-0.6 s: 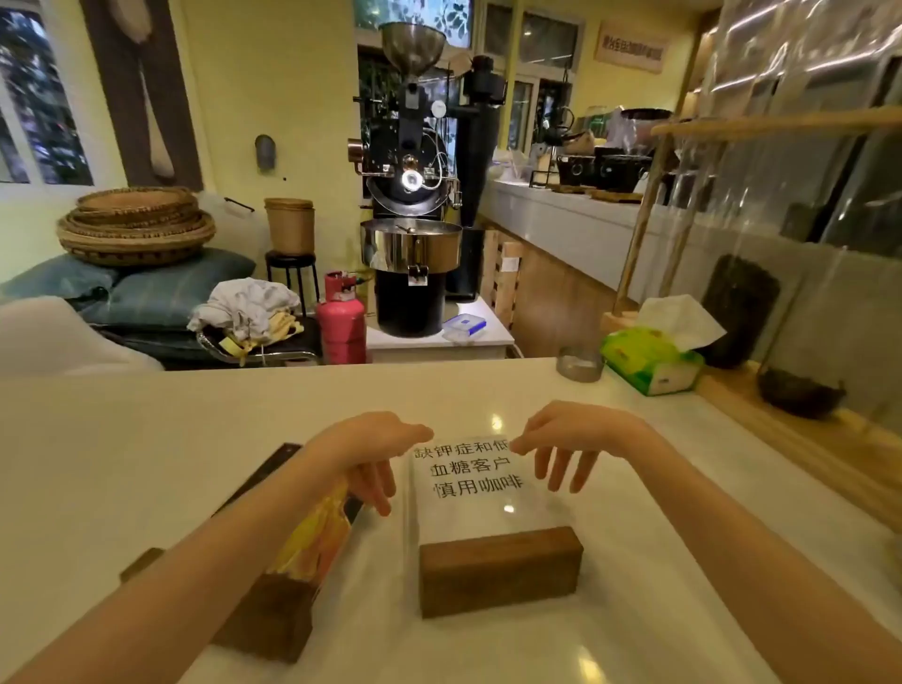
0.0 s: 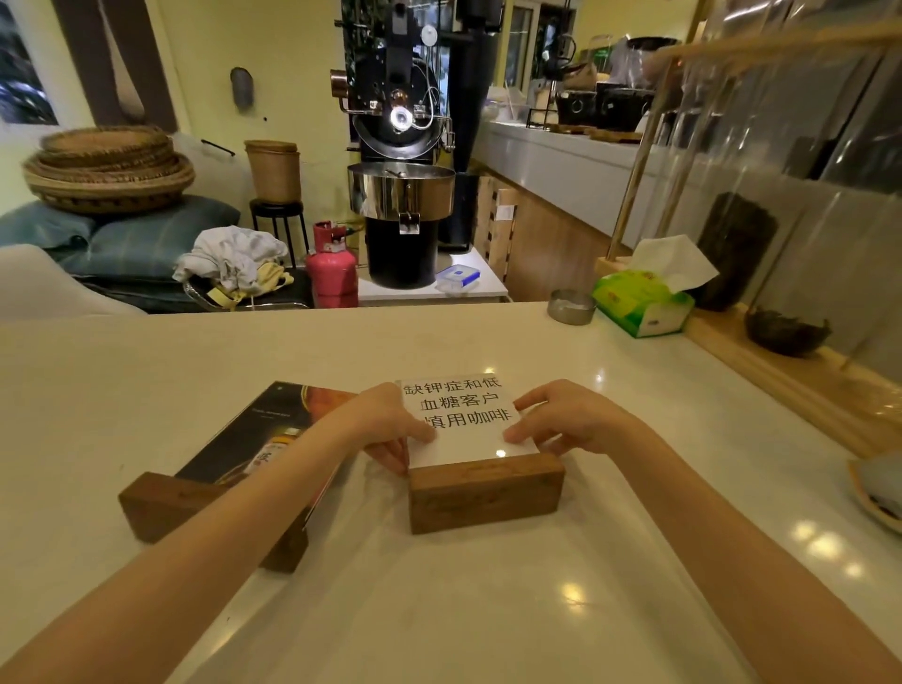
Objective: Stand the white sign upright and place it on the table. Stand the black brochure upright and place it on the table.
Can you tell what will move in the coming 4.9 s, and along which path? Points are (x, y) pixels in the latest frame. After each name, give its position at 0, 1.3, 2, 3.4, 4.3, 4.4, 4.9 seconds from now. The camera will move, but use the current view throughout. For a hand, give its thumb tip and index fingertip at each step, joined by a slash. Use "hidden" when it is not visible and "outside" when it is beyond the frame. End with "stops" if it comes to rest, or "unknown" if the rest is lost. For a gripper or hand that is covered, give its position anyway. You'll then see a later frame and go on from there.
white sign with wooden base: (471, 443) (496, 358) (497, 368) stops
black and orange brochure with wooden base: (254, 465) (254, 465) (254, 465) (254, 423) (253, 372) (253, 375) (263, 375)
left hand: (435, 439)/(425, 429) (450, 375)/(435, 340) (443, 386)/(429, 333) (250, 422)/(249, 378) (264, 386)/(234, 343) (264, 388)/(232, 345) (272, 406)/(233, 352)
right hand: (505, 441)/(503, 415) (523, 384)/(556, 345) (535, 382)/(576, 365) (317, 435)/(350, 399) (330, 403)/(355, 362) (327, 407)/(354, 364) (378, 412)/(374, 405)

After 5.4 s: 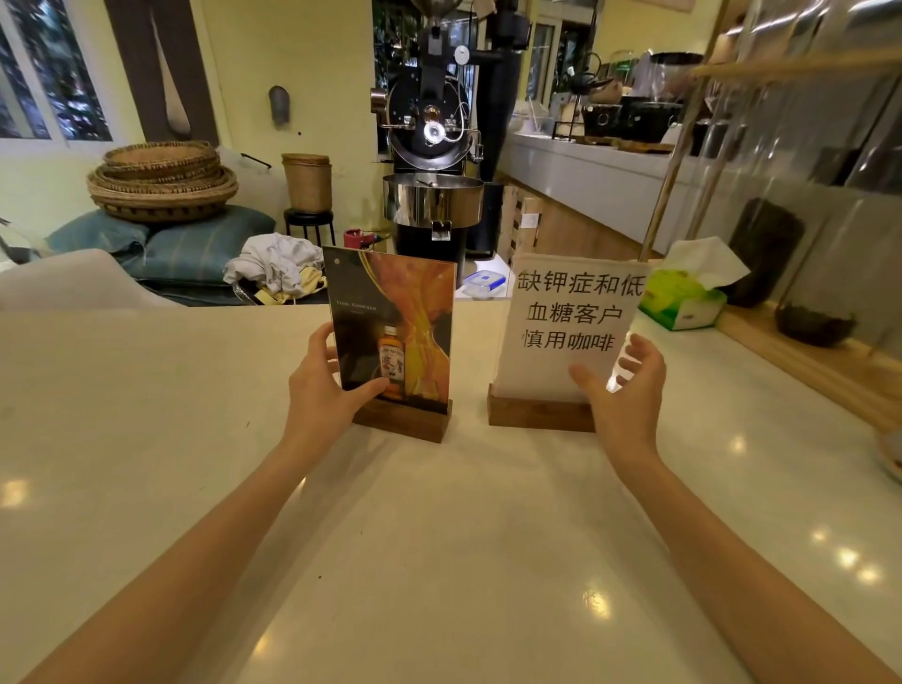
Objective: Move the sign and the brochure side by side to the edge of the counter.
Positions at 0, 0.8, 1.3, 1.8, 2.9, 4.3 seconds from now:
white sign with wooden base: (567, 343) (570, 340) (684, 332) (796, 335) (895, 336) (896, 337)
black and orange brochure with wooden base: (395, 341) (445, 323) (559, 308) (674, 301) (769, 300) (783, 294)
left hand: (390, 377)/(341, 319) (435, 350)/(397, 301) (545, 332)/(512, 285) (657, 323)/(626, 279) (750, 319)/(731, 279) (807, 381)/(810, 366)
right hand: (576, 362)/(633, 335) (585, 362)/(614, 329) (694, 356)/(723, 331) (809, 360)/(835, 332) (896, 373)/outside outside

